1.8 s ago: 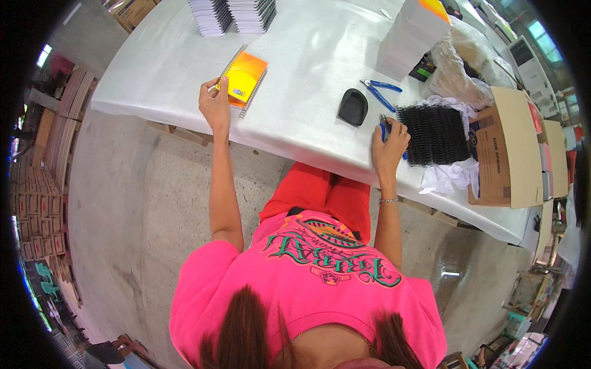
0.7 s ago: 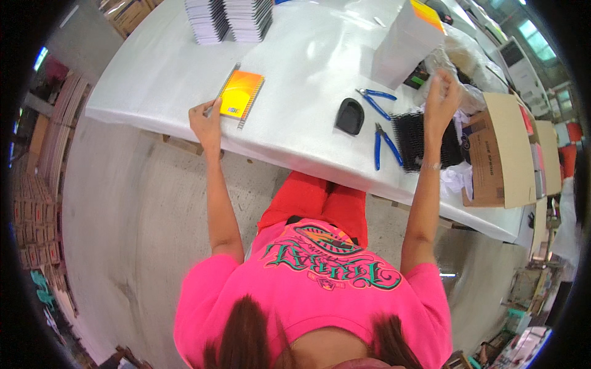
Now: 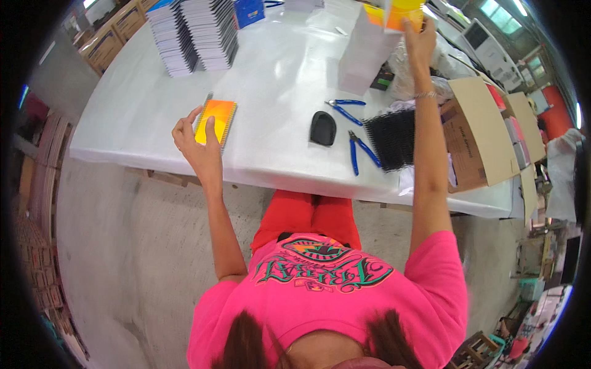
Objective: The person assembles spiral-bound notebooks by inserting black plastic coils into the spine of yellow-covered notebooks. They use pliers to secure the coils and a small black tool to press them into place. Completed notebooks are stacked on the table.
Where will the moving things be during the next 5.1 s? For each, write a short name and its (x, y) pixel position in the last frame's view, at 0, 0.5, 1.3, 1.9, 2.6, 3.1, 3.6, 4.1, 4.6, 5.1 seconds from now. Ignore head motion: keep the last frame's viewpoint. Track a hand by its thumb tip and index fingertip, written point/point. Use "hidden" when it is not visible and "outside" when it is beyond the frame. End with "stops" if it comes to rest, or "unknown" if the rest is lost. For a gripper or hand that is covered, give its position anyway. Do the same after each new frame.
yellow-orange notebook: (404, 13) (307, 151) (298, 150) stops
black spiral coil: hidden hidden hidden hidden hidden hidden hidden (433, 124) (352, 153) (347, 155)
left hand: (210, 120)/(199, 108) (293, 155)/(311, 135) (325, 159)/(308, 144) (328, 153)/(309, 142) stops
right hand: (401, 18)/(415, 17) (319, 154)/(321, 136) (434, 140)/(439, 139) (432, 137)/(436, 136) (432, 148)/(437, 145) (421, 144)/(426, 140) (422, 144)/(425, 143) (437, 139)/(435, 133) (343, 156)/(348, 149) (342, 153)/(339, 149)

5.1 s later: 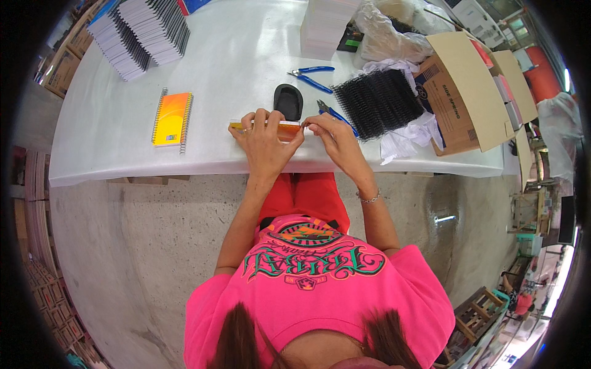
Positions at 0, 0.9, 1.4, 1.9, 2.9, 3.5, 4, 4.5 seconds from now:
small black rounded tool: (288, 101) (288, 101) (290, 101) (305, 100) (284, 111) (280, 116) (276, 103) (253, 112)
black spiral coil: (319, 128) (319, 125) (318, 134) (305, 140) (306, 132) (292, 132) (279, 128) (272, 127)
left hand: (297, 130)/(280, 120) (286, 125)/(266, 105) (269, 129)/(239, 113) (270, 132)/(239, 107) (272, 130)/(234, 92) (271, 132)/(238, 96) stops
right hand: (312, 128)/(309, 123) (302, 122)/(307, 121) (306, 116)/(301, 97) (308, 111)/(301, 107) (292, 113)/(291, 111) (290, 110)/(289, 114) (280, 110)/(287, 107) (265, 122)/(272, 116)

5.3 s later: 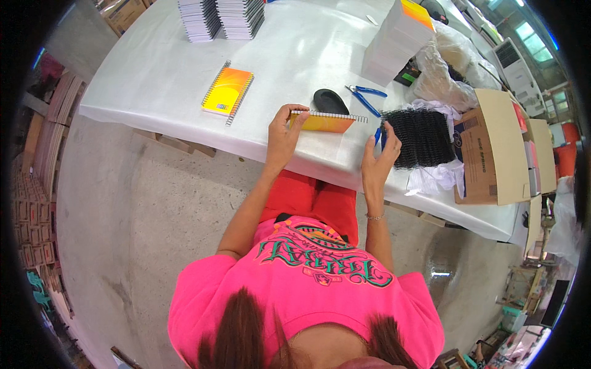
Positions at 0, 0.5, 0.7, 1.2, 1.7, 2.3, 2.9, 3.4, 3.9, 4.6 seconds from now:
yellow-orange notebook: (322, 123) (324, 121) (325, 120) (326, 118) (276, 92) (215, 82) (228, 96) (229, 97) (231, 98) (226, 90)
yellow-orange notebook: (416, 13) (416, 13) (416, 13) (416, 13) (416, 13) (416, 13) (416, 13) (416, 13) (416, 13) (385, 28)
blue-handled pliers: (381, 135) (308, 141) (305, 142) (311, 156) (368, 129) (369, 132) (368, 131) (368, 131) (372, 135) (372, 135)
black spiral coil: (329, 114) (329, 113) (328, 111) (327, 108) (271, 72) (224, 73) (237, 98) stops
left hand: (308, 113)/(304, 111) (301, 119)/(304, 112) (298, 119)/(302, 111) (297, 121)/(302, 112) (246, 97)/(244, 93) (209, 53)/(225, 48) (245, 72)/(255, 72) (252, 74)/(256, 72) (260, 66)/(261, 65) (311, 95)/(327, 81)
right hand: (370, 138)/(386, 124) (303, 150)/(310, 124) (300, 150)/(306, 125) (306, 143)/(304, 129) (361, 133)/(365, 119) (361, 133)/(366, 121) (361, 134)/(365, 122) (362, 133)/(367, 122) (441, 26)/(443, 29) (396, 52)/(406, 35)

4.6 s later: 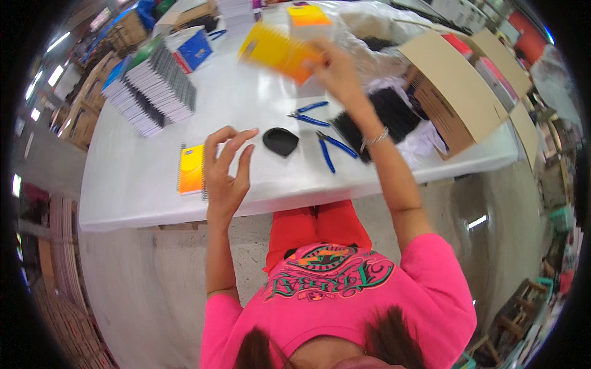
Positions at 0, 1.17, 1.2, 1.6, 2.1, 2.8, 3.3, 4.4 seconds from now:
yellow-orange notebook: (280, 53) (283, 169) (283, 170) (284, 168) (283, 169) (279, 164) stops
black spiral coil: hidden hidden hidden hidden (407, 100) (414, 105) (343, 155) (340, 163)
left hand: (249, 149)/(253, 132) (312, 173)/(292, 157) (315, 173)/(293, 157) (315, 167)/(293, 158) (313, 164)/(291, 159) (306, 159)/(287, 156) (303, 162)/(290, 156) (297, 165)/(292, 159)
right hand: (306, 65)/(306, 43) (411, 111)/(414, 108) (412, 110)/(415, 107) (412, 111)/(415, 106) (421, 109)/(419, 101) (427, 114)/(422, 107) (328, 156)/(327, 150) (307, 166)/(303, 159)

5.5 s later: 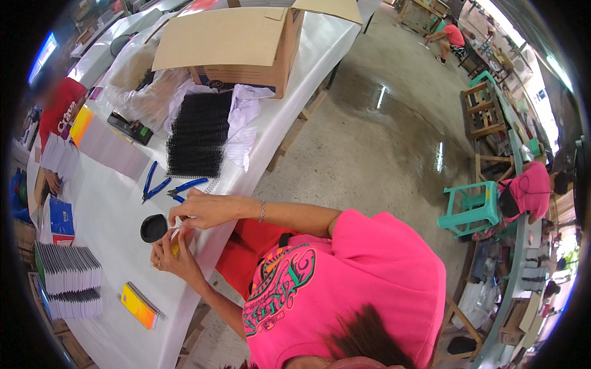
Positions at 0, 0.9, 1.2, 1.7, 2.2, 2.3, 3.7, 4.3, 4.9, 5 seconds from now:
yellow-orange notebook: (175, 244) (175, 241) (172, 244) (179, 255) (171, 262) (171, 259) (173, 255) stops
small black rounded tool: (153, 228) (153, 228) (153, 228) (153, 228) (149, 233) (149, 232) (162, 252) (150, 254) (149, 263) (147, 263)
black spiral coil: (199, 200) (190, 202) (192, 199) (202, 217) (198, 227) (197, 226) (189, 232) (180, 241) (175, 245) (170, 246)
left hand: (180, 231)/(172, 230) (176, 229)/(167, 224) (165, 242)/(146, 239) (175, 256)/(163, 260) (176, 255)/(151, 264) (176, 253)/(152, 261) (180, 249)/(143, 255) stops
right hand: (183, 232)/(180, 227) (177, 229)/(175, 221) (176, 229)/(174, 222) (178, 202)/(168, 200) (171, 235)/(154, 220) (171, 234)/(155, 220) (167, 236)/(172, 227) (165, 244)/(169, 232) (159, 248)/(163, 235) (158, 248)/(163, 236)

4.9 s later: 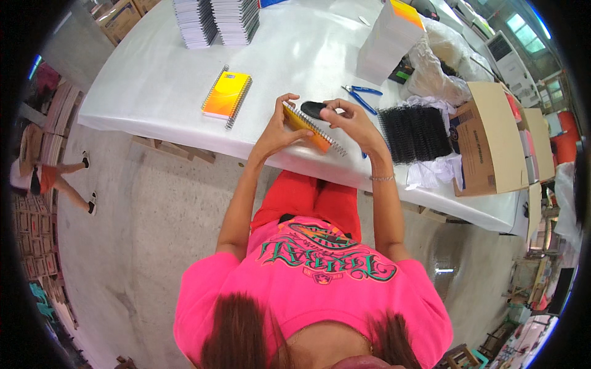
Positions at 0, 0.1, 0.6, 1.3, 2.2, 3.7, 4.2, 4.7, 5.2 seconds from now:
yellow-orange notebook: (307, 128) (306, 125) (313, 118) (312, 124) (322, 118) (225, 91) stops
yellow-orange notebook: (406, 12) (406, 12) (406, 12) (406, 12) (406, 12) (406, 12) (406, 12) (411, 9) (320, 101)
blue-handled pliers: (364, 146) (364, 146) (365, 130) (332, 135) (304, 154) (365, 134) (365, 134) (365, 134) hidden
small black rounded tool: (316, 111) (316, 108) (339, 107) (339, 107) (339, 107) (339, 107) (339, 107) (339, 107) hidden
black spiral coil: (317, 130) (314, 125) (319, 110) (322, 117) (324, 111) (213, 85) stops
left hand: (314, 136)/(296, 96) (313, 136)/(295, 96) (299, 114)/(289, 104) (297, 117)/(296, 111) (295, 123)/(298, 113) (206, 97)/(202, 100) (207, 99)/(203, 100) (204, 94)/(195, 91) (316, 102)/(326, 81)
right hand: (318, 115)/(326, 116) (317, 114)/(325, 116) (351, 125)/(368, 113) (324, 145)/(335, 118) (307, 144)/(301, 133) (392, 94)/(394, 88) (437, 17)/(439, 22) (413, 12)/(419, 17) (344, 105)/(341, 89)

